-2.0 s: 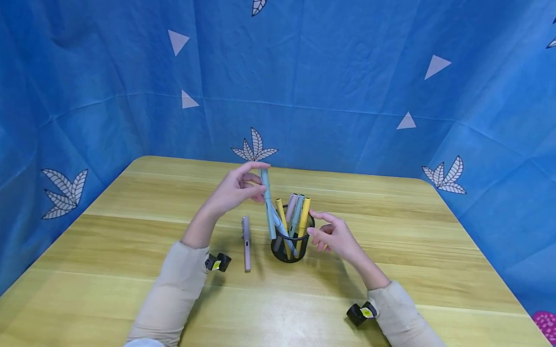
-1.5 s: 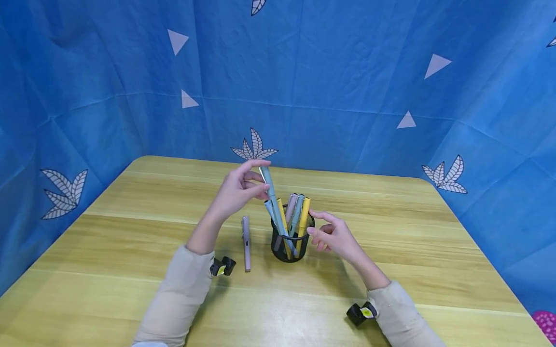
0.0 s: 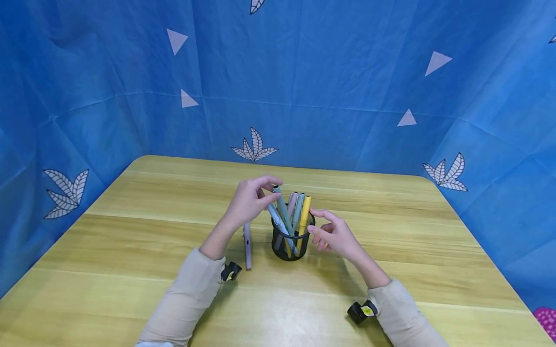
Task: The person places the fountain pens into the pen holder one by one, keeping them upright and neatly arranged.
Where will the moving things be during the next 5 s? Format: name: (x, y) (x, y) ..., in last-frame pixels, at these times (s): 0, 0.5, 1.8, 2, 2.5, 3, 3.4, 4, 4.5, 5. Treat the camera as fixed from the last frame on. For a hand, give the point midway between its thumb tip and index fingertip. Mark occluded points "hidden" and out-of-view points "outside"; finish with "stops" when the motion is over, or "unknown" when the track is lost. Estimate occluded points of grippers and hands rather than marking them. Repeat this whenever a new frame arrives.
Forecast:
left hand: (284, 189) (288, 198) (271, 190) (270, 190) (267, 194) (263, 199) (261, 202) (258, 210) (253, 216) (250, 221)

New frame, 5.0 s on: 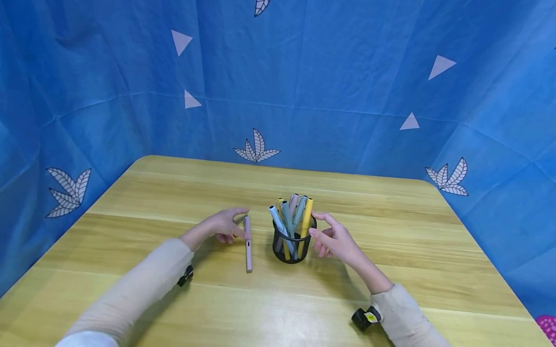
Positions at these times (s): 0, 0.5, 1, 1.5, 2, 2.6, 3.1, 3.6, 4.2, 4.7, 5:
lilac fountain pen: (248, 244) (248, 244) (248, 244) (250, 245) (250, 246) (246, 243) (245, 236) (246, 228) (246, 220) (250, 215) (251, 213)
left hand: (251, 222) (251, 223) (253, 225) (256, 226) (255, 229) (252, 230) (252, 224) (255, 211) (257, 201) (260, 195) (260, 193)

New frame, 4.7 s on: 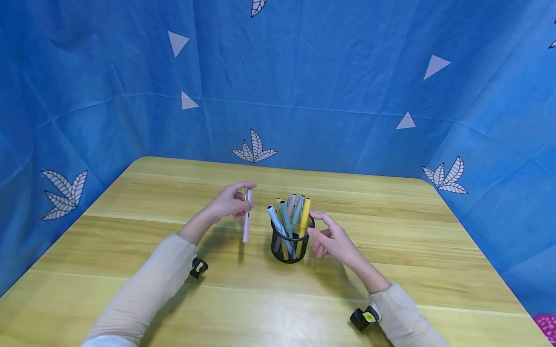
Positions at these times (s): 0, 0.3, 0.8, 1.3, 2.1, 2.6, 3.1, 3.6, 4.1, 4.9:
lilac fountain pen: (248, 215) (248, 213) (249, 210) (249, 204) (255, 199) (263, 196) (274, 196) (285, 197) (291, 199) (293, 207)
left hand: (258, 195) (257, 193) (256, 187) (255, 180) (260, 174) (267, 171) (278, 170) (289, 170) (293, 170) (298, 179)

